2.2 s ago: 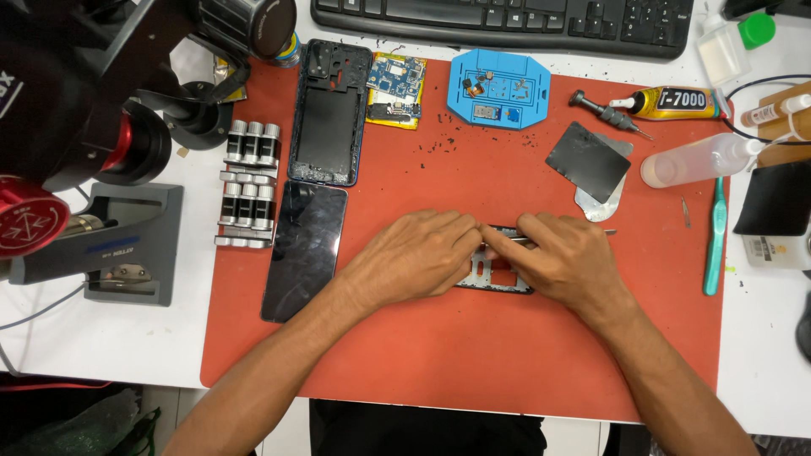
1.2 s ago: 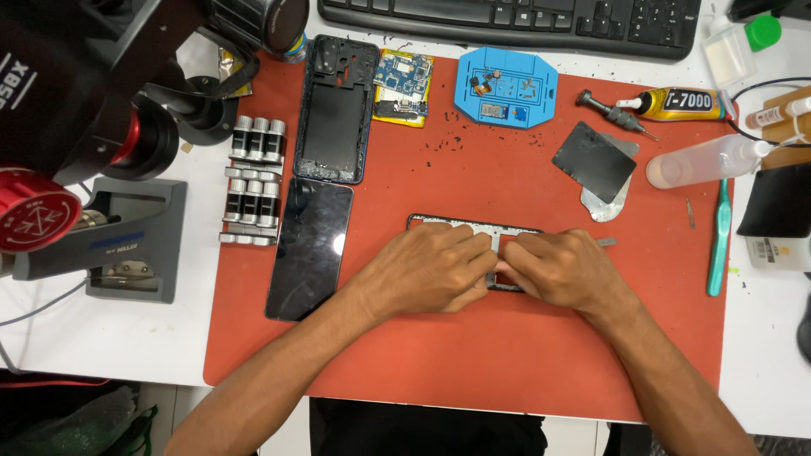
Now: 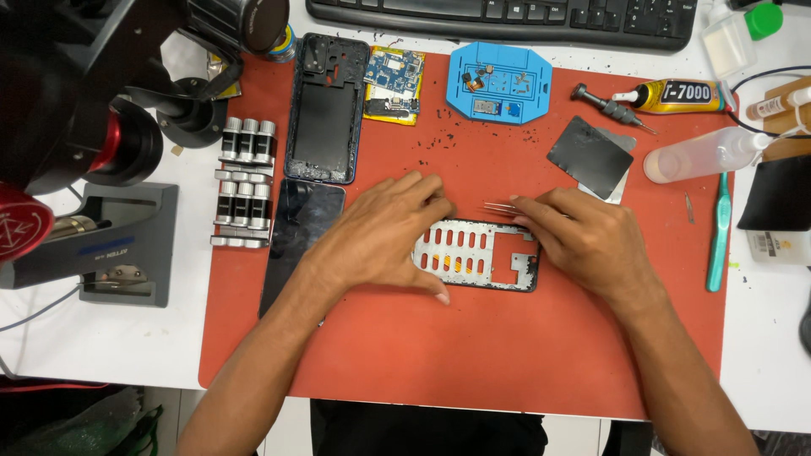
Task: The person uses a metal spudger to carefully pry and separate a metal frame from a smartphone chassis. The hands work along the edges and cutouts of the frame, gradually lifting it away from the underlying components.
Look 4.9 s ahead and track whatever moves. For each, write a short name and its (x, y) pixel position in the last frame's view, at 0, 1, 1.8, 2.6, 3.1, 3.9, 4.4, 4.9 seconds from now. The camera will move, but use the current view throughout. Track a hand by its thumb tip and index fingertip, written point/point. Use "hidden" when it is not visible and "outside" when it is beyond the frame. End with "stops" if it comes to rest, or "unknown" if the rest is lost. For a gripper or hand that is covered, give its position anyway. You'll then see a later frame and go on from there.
thin metal tweezers (prying tool): (526, 213) (557, 223) (567, 219) (569, 217) (549, 220) (521, 221) (508, 220) (488, 217)
left hand: (444, 302)/(442, 220) (441, 289)/(443, 227) (434, 286)/(434, 218) (431, 288)/(438, 222) (425, 285)/(440, 226) (425, 288)/(437, 223) (429, 286)/(395, 232) (426, 284)/(395, 227)
right hand: (523, 211)/(520, 204) (553, 221)/(558, 223) (569, 219)/(570, 217) (562, 217)/(567, 218) (530, 219)/(531, 219) (506, 218)/(508, 222) (493, 214)/(495, 219) (476, 214)/(480, 219)

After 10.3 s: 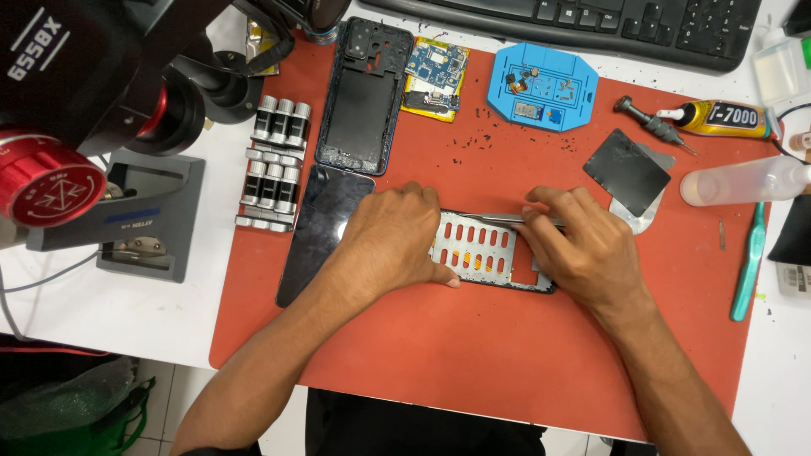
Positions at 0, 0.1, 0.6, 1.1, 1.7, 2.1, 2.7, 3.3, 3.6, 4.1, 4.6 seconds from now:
left hand: (443, 283)/(419, 219) (443, 284)/(419, 218) (443, 283)/(420, 217) (444, 283)/(419, 217) (444, 285)/(419, 217) (442, 283)/(419, 217) (443, 285)/(420, 219) (443, 285)/(420, 217) (443, 285)/(420, 217) (444, 284)/(421, 218) (458, 283)/(438, 212)
right hand: (526, 210)/(534, 224) (512, 208)/(530, 209) (513, 211)/(529, 210) (518, 211)/(534, 220) (516, 211)/(529, 222) (511, 212)/(524, 217) (519, 212)/(528, 233) (510, 211)/(523, 217) (512, 213)/(521, 218) (506, 214)/(523, 213) (522, 207)/(540, 212)

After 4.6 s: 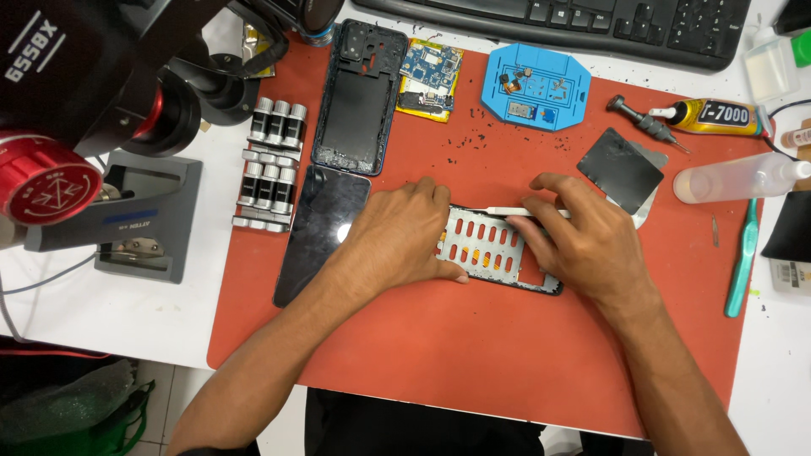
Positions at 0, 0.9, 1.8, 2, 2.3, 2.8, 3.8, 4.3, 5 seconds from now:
right hand: (515, 205)/(533, 209) (524, 200)/(539, 202) (522, 199)/(533, 202) (527, 199)/(536, 213) (522, 199)/(533, 201) (519, 198)/(531, 200) (526, 196)/(538, 200) stops

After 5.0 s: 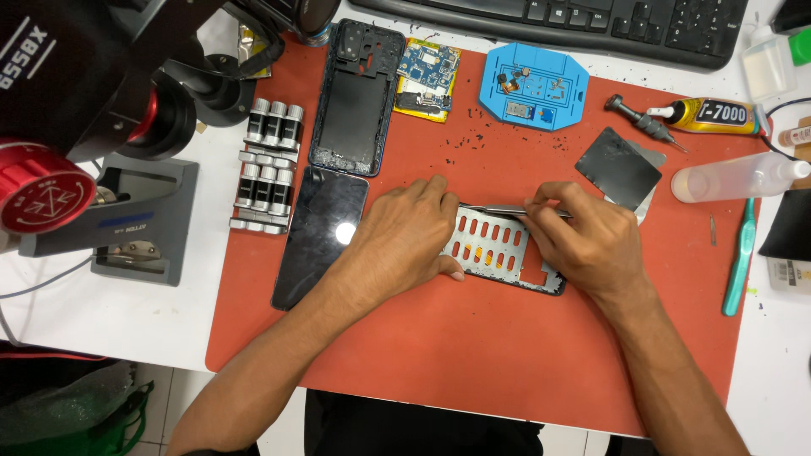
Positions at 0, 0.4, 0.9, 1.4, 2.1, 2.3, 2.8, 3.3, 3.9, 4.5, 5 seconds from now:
right hand: (530, 199)/(540, 219) (524, 206)/(530, 209) (520, 207)/(530, 216) (513, 205)/(521, 205) (515, 210)/(516, 211) (523, 208)/(517, 212) (520, 208)/(521, 217) (511, 203)/(525, 203) (510, 211)/(521, 211) (510, 210)/(517, 223) (510, 208)/(520, 219)

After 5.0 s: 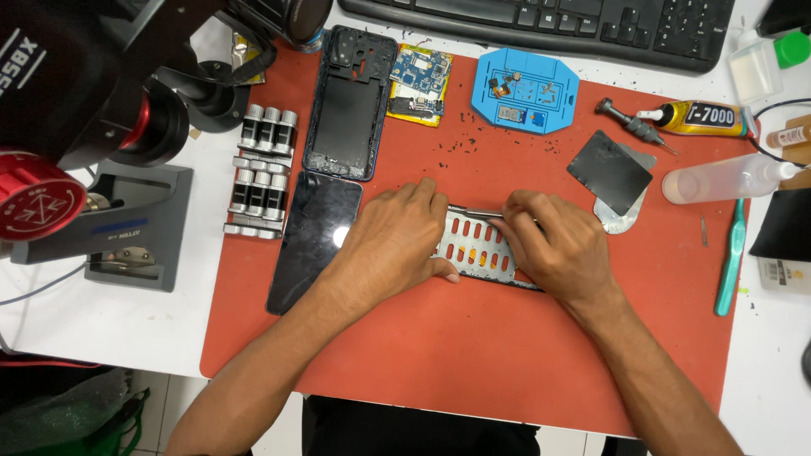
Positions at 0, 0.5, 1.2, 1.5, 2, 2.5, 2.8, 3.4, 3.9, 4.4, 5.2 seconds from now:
thin metal tweezers (prying tool): (509, 217) (514, 211) (504, 222) (500, 232) (624, 243) (622, 245) (505, 230) (525, 211) (532, 209) (532, 218) (531, 219)
left hand: (440, 278)/(432, 215) (440, 279)/(431, 218) (462, 236)/(465, 231) (472, 241)/(473, 238) (482, 266)/(474, 256) (479, 266)/(464, 258) (466, 243)/(459, 243) (447, 205)/(437, 212) (437, 158)/(433, 155) (452, 215)/(450, 189) (439, 282)/(452, 216)
right hand: (503, 210)/(512, 222) (519, 200)/(521, 210) (509, 218)/(503, 215) (505, 235)/(515, 239) (499, 254)/(530, 266) (498, 254)/(530, 264) (496, 233)/(530, 236) (527, 213)/(516, 203) (521, 204)/(507, 194) (515, 211)/(513, 216) (518, 217)/(511, 226)

